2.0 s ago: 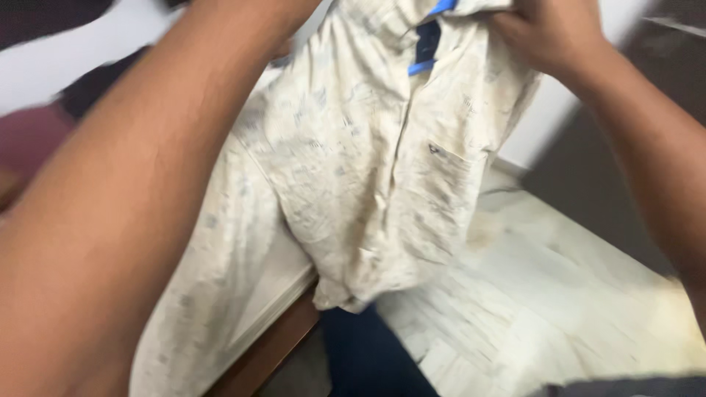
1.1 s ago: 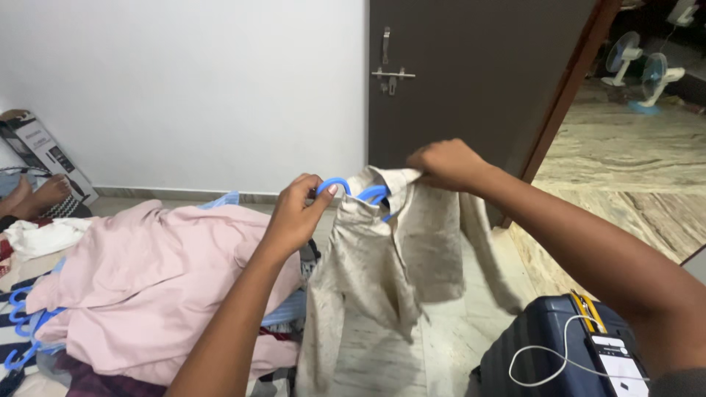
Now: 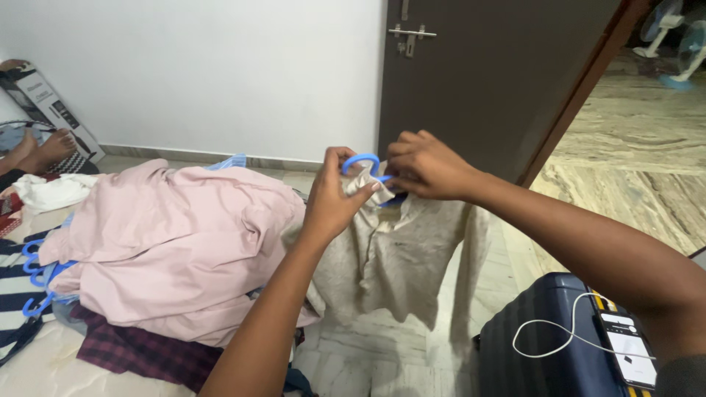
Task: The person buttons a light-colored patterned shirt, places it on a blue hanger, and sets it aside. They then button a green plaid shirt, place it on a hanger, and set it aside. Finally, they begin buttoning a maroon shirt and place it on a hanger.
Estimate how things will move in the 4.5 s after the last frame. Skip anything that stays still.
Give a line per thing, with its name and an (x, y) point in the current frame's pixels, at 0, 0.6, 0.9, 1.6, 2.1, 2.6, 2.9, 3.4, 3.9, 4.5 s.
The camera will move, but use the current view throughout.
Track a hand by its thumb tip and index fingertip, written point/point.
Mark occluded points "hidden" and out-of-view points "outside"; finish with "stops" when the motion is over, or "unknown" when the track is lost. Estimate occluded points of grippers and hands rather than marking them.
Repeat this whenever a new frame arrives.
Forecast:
cream patterned shirt: (397, 254) (396, 239) (396, 245) (369, 249) (139, 263) (176, 261) stops
blue plastic hanger: (381, 181) (383, 157) (393, 155) (339, 157) outside (12, 217) (12, 217) (12, 217) (12, 217) hidden
left hand: (370, 182)/(354, 167) (332, 226)/(328, 209) (338, 224)/(327, 213) (286, 236)/(283, 228) outside outside outside outside outside outside
right hand: (393, 187)/(393, 178) (396, 155)/(398, 141) (409, 153)/(414, 143) (465, 178)/(465, 166) (426, 211)/(425, 196) (213, 277)/(209, 261) outside outside outside outside

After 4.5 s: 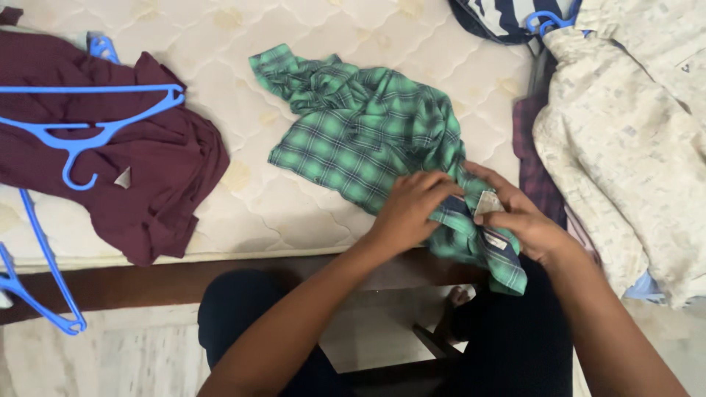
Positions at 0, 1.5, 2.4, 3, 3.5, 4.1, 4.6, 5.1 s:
green plaid shirt: (381, 138) (410, 140) (362, 149) (332, 102) (341, 110) (334, 124) (343, 123) (354, 119)
blue plastic hanger: (77, 130) (77, 130) (77, 130) (54, 140) (155, 75) (284, 116) (291, 80) (264, 70)
left hand: (437, 222)/(457, 193) (417, 183)/(412, 177) (271, 146)/(248, 144) (262, 187)/(265, 175) (280, 164)/(263, 140) (242, 137)/(226, 97) (276, 140)/(266, 99) (307, 175)/(275, 151)
right hand: (480, 222)/(463, 167) (524, 131)/(514, 108) (295, 48)/(278, 6) (182, 136)/(149, 114) (223, 88)/(233, 101) (353, 160)/(373, 168) (328, 121)/(341, 141) (289, 132)/(293, 131)

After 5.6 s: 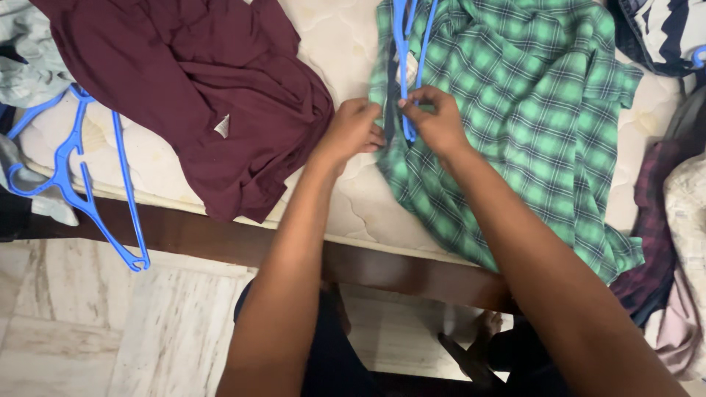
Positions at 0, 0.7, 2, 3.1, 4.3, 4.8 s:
green plaid shirt: (518, 121) (524, 139) (545, 128) (485, 146) (485, 147) (492, 141)
blue plastic hanger: (410, 39) (392, 57) (403, 48) (403, 48) (396, 79) (384, 86)
left hand: (378, 109)/(380, 117) (376, 82)/(389, 86) (412, 100)/(408, 58) (410, 153)/(417, 126) (403, 130)/(397, 122) (408, 115)/(420, 100)
right hand: (403, 106)/(407, 105) (414, 127)/(415, 90) (637, 182)/(650, 171) (470, 36)/(469, 36) (450, 59)/(456, 30) (426, 127)/(435, 113)

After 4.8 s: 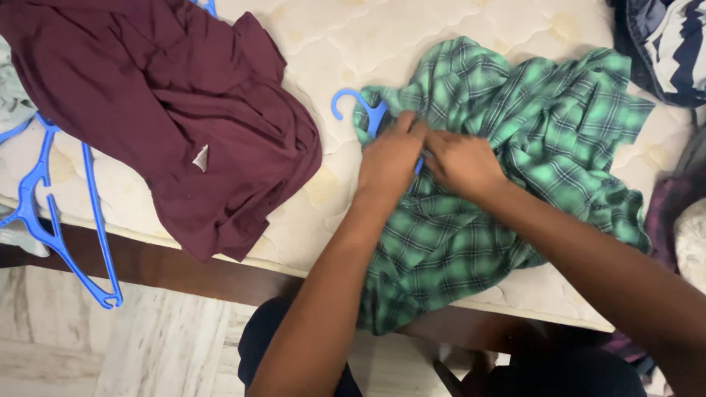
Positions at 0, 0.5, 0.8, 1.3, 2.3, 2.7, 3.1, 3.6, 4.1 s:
green plaid shirt: (496, 176) (483, 188) (489, 195) (501, 189) (502, 192) (515, 192) (523, 193) stops
blue plastic hanger: (381, 119) (384, 139) (402, 151) (400, 152) (389, 134) (393, 134) (387, 138) stops
left hand: (406, 147)/(419, 130) (394, 144)/(398, 140) (380, 139)/(385, 134) (383, 154)/(393, 128) (363, 148)/(359, 138) (356, 151)/(366, 130) (412, 148)/(430, 125) (389, 154)/(388, 130) (414, 161)/(414, 156)
right hand: (425, 157)/(434, 144) (546, 173)/(520, 147) (616, 171)/(590, 152) outside (549, 231)/(553, 206) (665, 253)/(686, 242) (485, 202)/(483, 178) (461, 199)/(463, 192) (433, 178)/(435, 172)

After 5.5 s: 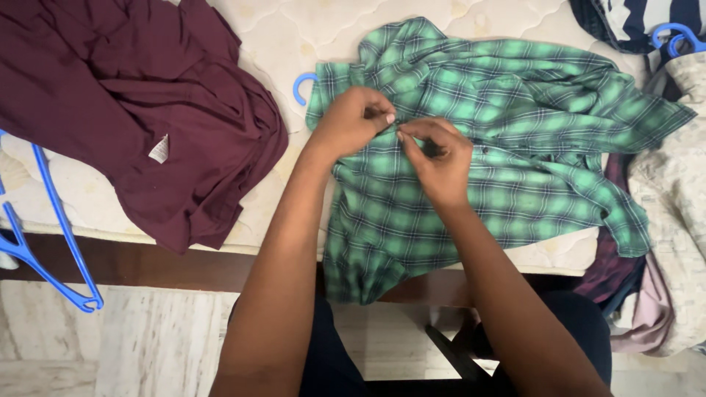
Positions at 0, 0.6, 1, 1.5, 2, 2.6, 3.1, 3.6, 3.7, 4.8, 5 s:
green plaid shirt: (480, 154) (476, 153) (476, 154) (478, 151) (472, 143) (478, 138) (485, 140) stops
left hand: (392, 119)/(390, 114) (389, 119)/(396, 117) (395, 136)/(396, 128) (402, 149)/(399, 134) (380, 144)/(379, 127) (410, 140)/(411, 135) (421, 146)/(420, 137) (420, 139)/(423, 140) (417, 138)/(423, 140) (430, 159)/(429, 152) (424, 161)/(421, 154)
right hand: (401, 137)/(402, 129) (404, 132)/(410, 114) (408, 134)/(412, 130) (412, 142)/(415, 142) (432, 173)/(432, 165) (418, 157)/(417, 149) (432, 155)/(435, 147) (431, 155)/(434, 146) (430, 156)/(433, 149) (438, 154)/(442, 152) (437, 155)/(439, 153)

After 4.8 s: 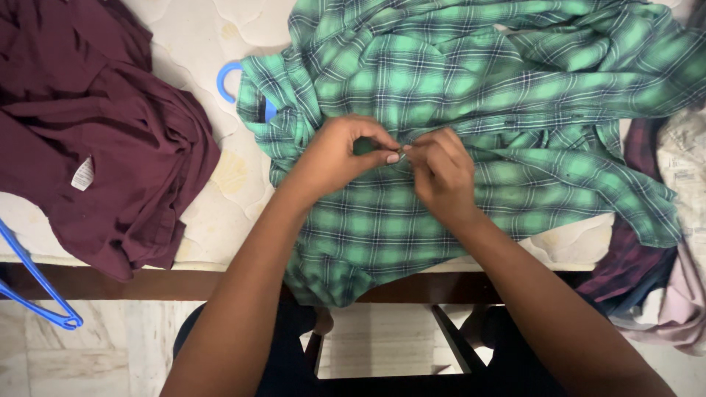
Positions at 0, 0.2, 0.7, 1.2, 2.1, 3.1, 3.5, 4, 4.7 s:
green plaid shirt: (469, 127) (467, 127) (454, 126) (446, 129) (446, 130) (448, 130) (445, 126) (445, 125) (432, 126)
left hand: (397, 160)/(397, 151) (391, 162)/(387, 154) (359, 148)/(360, 131) (401, 137)/(403, 127) (409, 144)/(412, 137) (407, 139)/(412, 136) (412, 151)/(412, 143) (417, 156)/(418, 143) (359, 169)/(357, 157)
right hand: (410, 152)/(412, 151) (408, 154)/(408, 152) (406, 165)/(414, 156) (417, 153)/(417, 144) (420, 148)/(421, 140) (422, 150)/(420, 142) (425, 145)/(423, 131) (431, 148)/(431, 146) (415, 165)/(421, 157)

